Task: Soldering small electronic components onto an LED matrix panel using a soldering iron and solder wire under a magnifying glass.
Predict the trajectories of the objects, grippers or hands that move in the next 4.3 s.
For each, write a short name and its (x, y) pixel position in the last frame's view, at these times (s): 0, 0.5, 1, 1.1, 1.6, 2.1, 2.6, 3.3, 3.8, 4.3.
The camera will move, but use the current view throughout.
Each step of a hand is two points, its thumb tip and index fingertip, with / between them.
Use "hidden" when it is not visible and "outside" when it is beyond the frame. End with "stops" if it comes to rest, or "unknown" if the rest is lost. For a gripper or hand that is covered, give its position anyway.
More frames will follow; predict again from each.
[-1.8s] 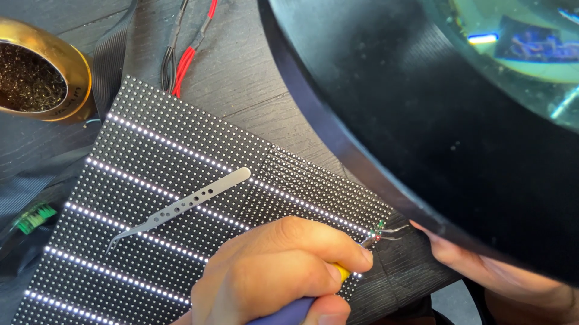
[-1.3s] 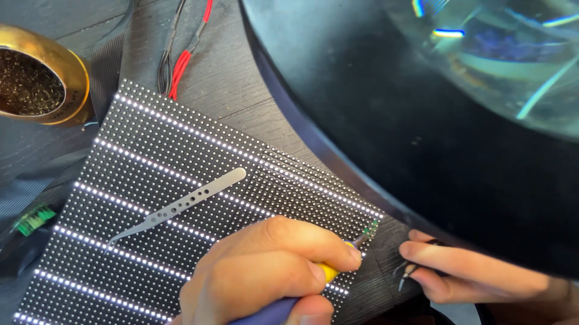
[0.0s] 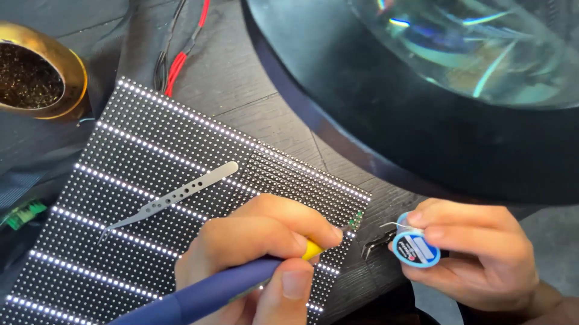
blue and yellow soldering iron: (270, 268) (306, 290) (338, 295) (341, 297) (301, 255) (239, 232) (245, 234) (257, 241) stops
blue spool of solder wire: (415, 246) (409, 267) (419, 304) (439, 301) (438, 296) (413, 281) (399, 274) (391, 271) stops
left hand: (300, 258)/(302, 246) (345, 259)/(353, 257) (377, 291)/(369, 282) (381, 296)/(369, 285) (346, 271)/(314, 234) (253, 217)/(255, 210) (261, 227)/(261, 218) (279, 223)/(281, 228) (282, 226)/(281, 228) (283, 226)/(283, 229)
right hand: (403, 265)/(428, 232) (389, 286)/(430, 257) outside/(430, 294) (448, 319)/(448, 283) (436, 321)/(438, 273) (420, 300)/(412, 262) (422, 287)/(397, 261) (419, 285)/(389, 258) (411, 287)/(384, 257) (413, 284)/(383, 256)

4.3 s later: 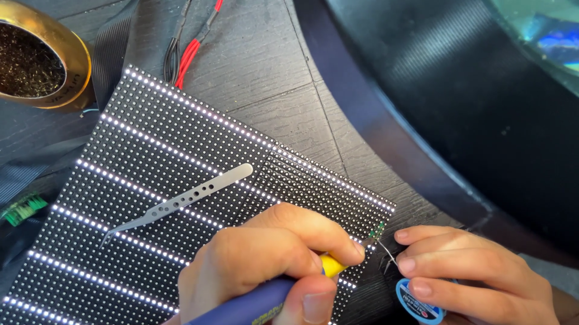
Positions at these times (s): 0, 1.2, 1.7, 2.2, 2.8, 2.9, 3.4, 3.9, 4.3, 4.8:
left hand: (323, 271)/(317, 265) (323, 272)/(317, 266) (321, 269)/(318, 267) (320, 275)/(316, 268) (324, 272)/(319, 268) (326, 275)/(319, 268) (323, 283)/(317, 267) (321, 289)/(316, 270) (325, 287)/(319, 268) (328, 276)/(321, 266)

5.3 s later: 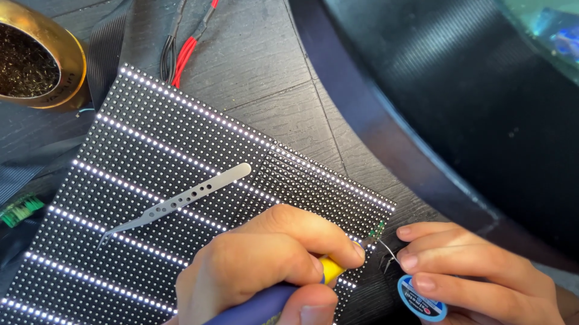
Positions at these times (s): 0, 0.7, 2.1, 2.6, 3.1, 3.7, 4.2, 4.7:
blue and yellow soldering iron: (289, 292) (291, 292) (291, 291) (291, 290) (288, 296) (294, 304) (302, 296) hidden
blue spool of solder wire: (422, 298) (425, 299) (422, 296) (428, 297) (425, 294) (425, 292) (425, 287) (438, 303)
left hand: (324, 290)/(315, 273) (327, 287)/(318, 273) (324, 289)/(320, 270) (323, 288)/(319, 269) (321, 298)/(315, 274) (324, 296)/(306, 290) (337, 290)/(315, 290) unknown
right hand: (439, 317)/(421, 281) (441, 320)/(425, 282) (435, 316)/(420, 279) (439, 318)/(429, 281) (431, 317)/(424, 277) (433, 318)/(422, 275) (436, 313)/(424, 270) outside/(426, 273)

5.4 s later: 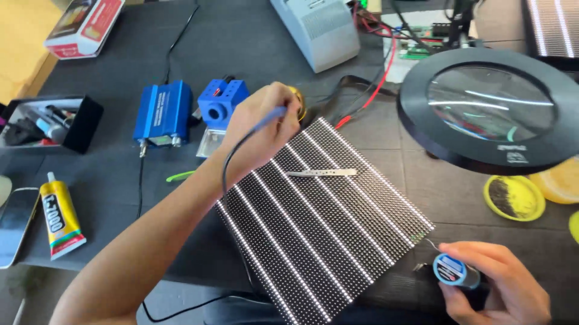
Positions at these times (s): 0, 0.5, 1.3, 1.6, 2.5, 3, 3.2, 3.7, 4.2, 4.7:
blue and yellow soldering iron: (279, 112) (253, 95) (366, 168) (365, 179) (371, 185) (372, 182) (370, 186) (371, 186) (371, 185) (371, 181)
blue spool of solder wire: (456, 272) (459, 269) (438, 242) (432, 243) stops
left hand: (292, 101)/(289, 106) (270, 83)/(279, 97) (377, 170)/(374, 166) (377, 179)/(375, 182) (384, 185)/(380, 186) (383, 180)/(380, 186) (382, 185)/(378, 193) (383, 182)/(378, 194) (382, 181)/(378, 193) (384, 180)/(380, 185)
right hand: (445, 271)/(447, 249) (446, 270)/(452, 247) (437, 249)/(437, 234) (430, 251)/(432, 235) stops

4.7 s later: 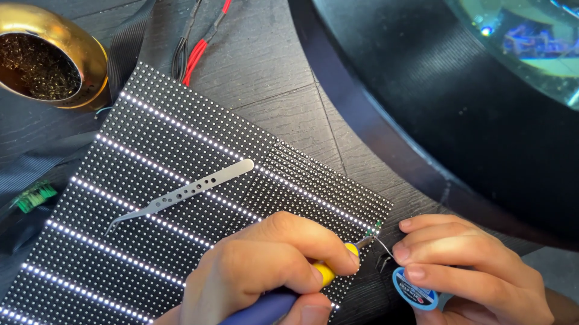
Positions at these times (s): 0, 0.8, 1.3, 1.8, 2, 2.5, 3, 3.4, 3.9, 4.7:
blue spool of solder wire: (417, 288) (417, 289) (421, 287) (419, 287) (419, 286) (419, 285) (425, 287) (427, 285) (428, 284) (443, 293)
left hand: (327, 299)/(315, 285) (320, 298)/(307, 277) (326, 290)/(316, 278) (321, 292)/(309, 272) (324, 289)/(319, 279) (321, 290)/(312, 279) (297, 314)/(304, 273) (309, 311)/(313, 270) (310, 307)/(312, 272) unknown
right hand: (425, 312)/(413, 272) (424, 313)/(412, 273) (426, 312)/(418, 272) (425, 312)/(417, 272) (425, 312)/(415, 270) (427, 311)/(417, 269) (428, 314)/(425, 270) (429, 313)/(430, 266) (431, 312)/(428, 267) (431, 297)/(441, 265)

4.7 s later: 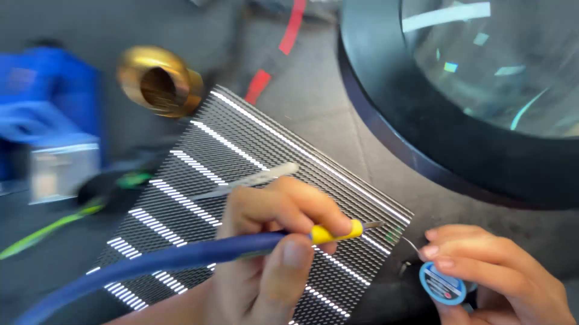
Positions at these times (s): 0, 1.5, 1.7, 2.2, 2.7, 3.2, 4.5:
blue and yellow soldering iron: (282, 240) (216, 219) (277, 211) (292, 215) (312, 224) (315, 222) (310, 219)
blue spool of solder wire: (444, 283) outside outside (439, 286) (437, 278) (434, 275) (429, 274)
left hand: (295, 240)/(299, 229) (226, 226)/(240, 188) (281, 216)/(287, 182) (304, 219)/(311, 206) (326, 229)/(326, 215) (329, 228)/(330, 214) (323, 227)/(322, 211)
right hand: (435, 287)/(443, 258) outside/(493, 295) outside/(466, 301) (433, 297)/(422, 277) (432, 281)/(421, 268) (429, 280)/(419, 265) (424, 279)/(415, 264)

